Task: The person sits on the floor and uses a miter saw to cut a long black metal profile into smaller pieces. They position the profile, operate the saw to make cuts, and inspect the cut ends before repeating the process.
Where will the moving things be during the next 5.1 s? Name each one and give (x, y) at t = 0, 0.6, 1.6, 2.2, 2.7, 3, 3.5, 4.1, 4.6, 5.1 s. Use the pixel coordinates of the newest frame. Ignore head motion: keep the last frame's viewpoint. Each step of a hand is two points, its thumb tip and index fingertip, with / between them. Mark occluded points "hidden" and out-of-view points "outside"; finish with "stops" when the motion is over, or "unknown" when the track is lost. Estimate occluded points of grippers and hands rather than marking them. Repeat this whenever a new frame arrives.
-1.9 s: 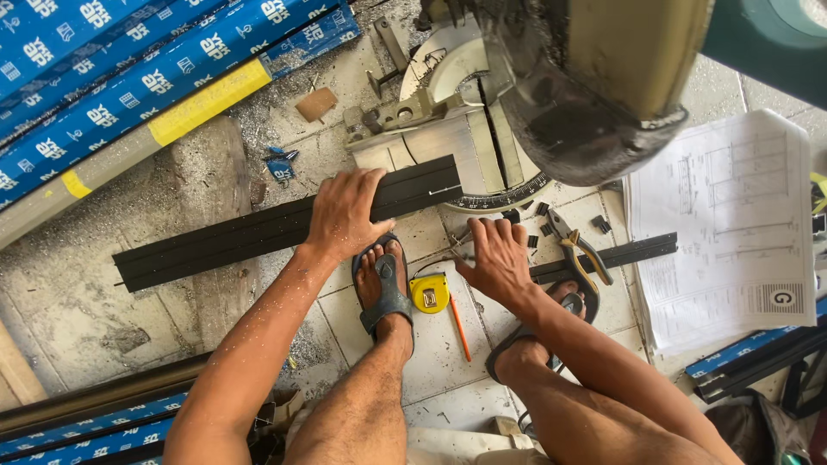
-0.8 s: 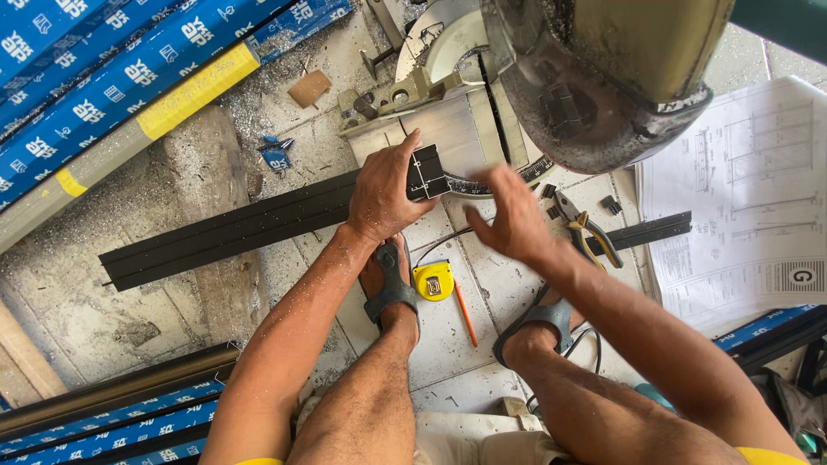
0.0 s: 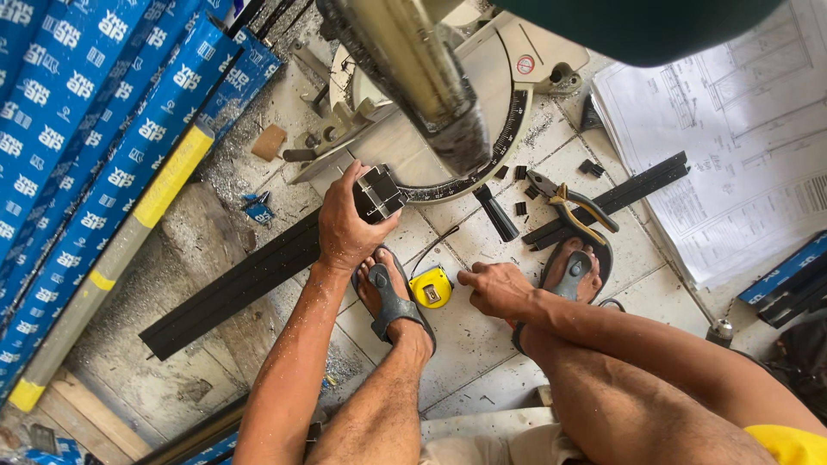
long black metal profile: (271, 265) (258, 270) (245, 284) (243, 286) (244, 283) (244, 286) (278, 248) (290, 223) (292, 209) (278, 225)
orange pencil: (477, 294) (499, 268) (391, 234) (400, 225) (397, 227) (431, 220) (504, 303) (463, 330) stops
miter saw head with teal handle: (420, 58) (420, 58) (420, 58) (420, 58) (420, 58) (420, 58) (420, 58) outside outside (472, 72)
small metal profile offcut: (375, 192) (375, 196) (382, 182) (378, 182) (382, 180) (392, 178) (472, 265) (479, 272) stops
left hand: (396, 208)/(359, 162) (393, 208)/(355, 165) (372, 206)/(351, 165) (369, 206)/(348, 168) (389, 209)/(349, 162) (371, 240)/(327, 184) (318, 243)/(312, 203) (341, 214)/(321, 169) (344, 209)/(322, 166) (336, 211)/(314, 172)
right hand: (476, 293)/(466, 287) (427, 251)/(418, 255) (358, 220)/(356, 220) (364, 216)/(365, 215) (358, 230)/(352, 232) (403, 211)/(397, 220) (493, 280)/(473, 284) outside (534, 14)/outside (551, 176)/(615, 61)

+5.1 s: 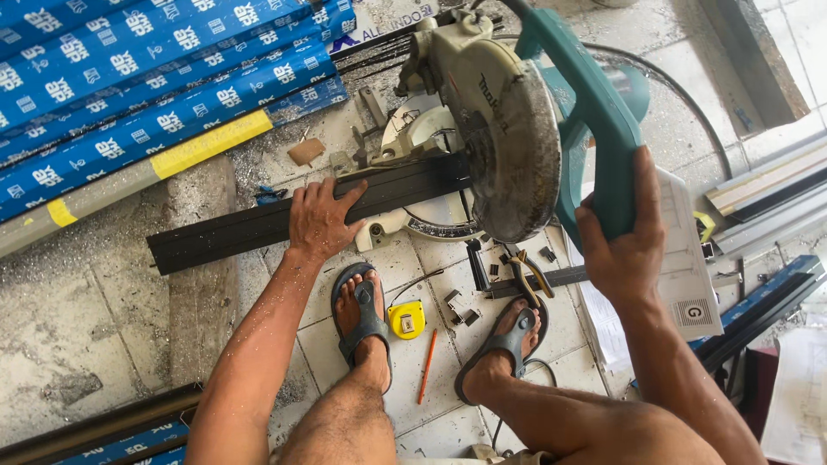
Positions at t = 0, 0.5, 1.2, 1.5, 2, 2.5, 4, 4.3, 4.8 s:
long black metal profile: (310, 213) (307, 213) (308, 213) (307, 213) (303, 215) (298, 215) stops
left hand: (363, 219)/(364, 180) (361, 221)/(364, 182) (362, 219)/(364, 182) (361, 220)/(363, 184) (355, 222)/(356, 185) (346, 225)/(347, 186) stops
right hand: (582, 212)/(644, 149) (578, 214)/(638, 158) (576, 218)/(636, 165) stops

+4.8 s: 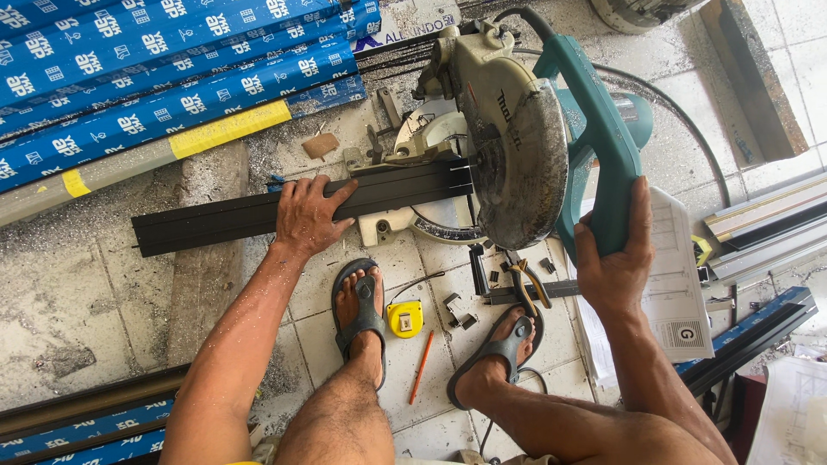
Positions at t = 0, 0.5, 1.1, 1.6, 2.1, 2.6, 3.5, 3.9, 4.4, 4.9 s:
long black metal profile: (304, 207) (304, 207) (305, 207) (307, 207) (309, 206) (312, 205) (315, 205) (318, 204) stops
left hand: (350, 219)/(355, 182) (350, 219)/(356, 181) (351, 218)/(356, 182) (353, 220)/(357, 183) (355, 217)/(359, 181) (358, 220)/(362, 181) (361, 217)/(365, 181) (363, 217)/(367, 181) stops

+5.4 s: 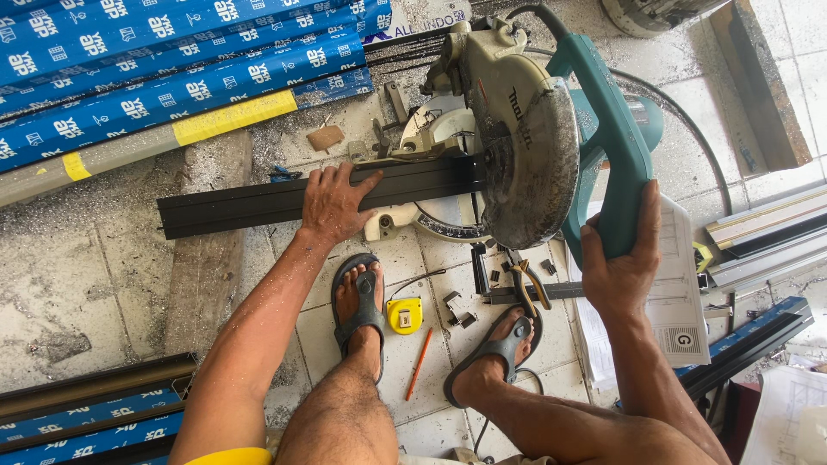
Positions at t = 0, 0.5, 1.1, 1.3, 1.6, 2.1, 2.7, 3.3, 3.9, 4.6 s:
long black metal profile: (329, 194) (330, 194) (307, 197) (300, 197) (303, 199) stops
left hand: (373, 211)/(379, 172) (374, 210)/(380, 172) (356, 214)/(362, 175) stops

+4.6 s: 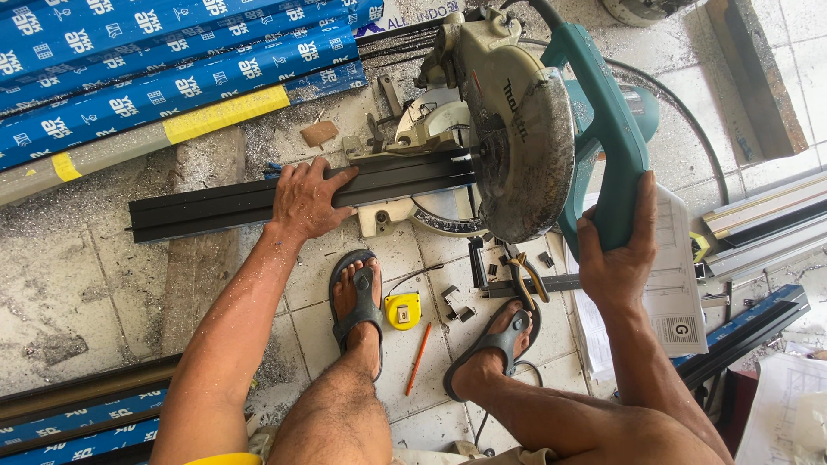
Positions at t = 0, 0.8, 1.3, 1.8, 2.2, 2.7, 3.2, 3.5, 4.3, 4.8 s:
long black metal profile: (302, 195) (305, 194) (305, 194) (306, 195) (308, 194) (312, 193) (317, 191) (321, 191) (327, 190) (332, 190)
left hand: (350, 210)/(354, 170) (355, 209)/(356, 171) (355, 210)/(357, 171) (355, 210)/(356, 172) (355, 210)/(356, 174) (358, 209)/(363, 170) (364, 209)/(367, 170) (367, 208)/(370, 169) (374, 207)/(377, 169) (377, 206)/(380, 167)

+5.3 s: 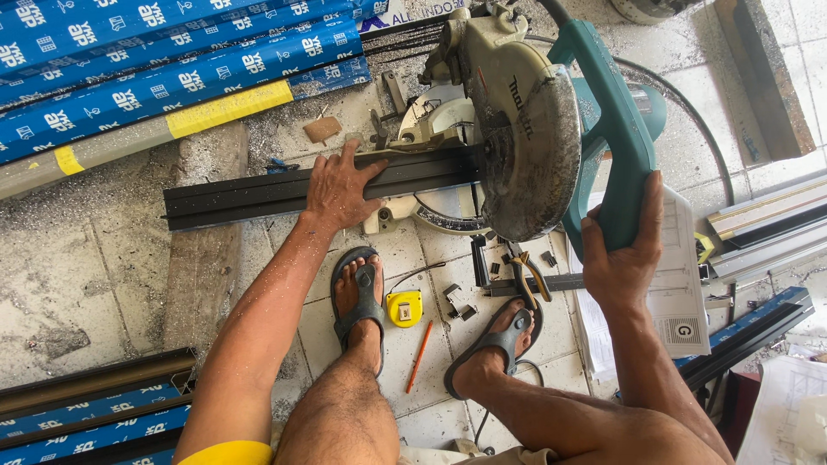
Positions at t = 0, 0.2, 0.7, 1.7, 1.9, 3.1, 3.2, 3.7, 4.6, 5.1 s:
long black metal profile: (336, 185) (337, 185) (314, 187) (277, 208) (272, 216) (288, 207) (290, 207) (289, 202) (301, 199) (319, 203)
miter saw head with teal handle: (556, 136) (555, 136) (555, 134) (571, 128) (580, 129) (573, 111) stops
small metal profile offcut: (460, 302) (460, 302) (460, 302) (460, 302) (460, 302) (452, 219) (448, 204) (418, 193) stops
left hand: (381, 201)/(386, 163) (382, 200)/(386, 162) (365, 203)/(367, 167) (313, 228)/(316, 184) (307, 239)/(308, 195) (418, 236)/(421, 167) (424, 233)/(424, 161) (422, 216)/(421, 155) (417, 214)/(421, 163) (420, 211)/(420, 163)
right hand: (589, 222)/(658, 175) (588, 222)/(658, 174) (589, 222)/(656, 175) (632, 184)/(730, 102) (660, 171)/(740, 117) (461, 248)/(454, 202) (453, 230)/(445, 182) (437, 218)/(424, 170) (454, 263)/(461, 228) (470, 311)/(473, 299)

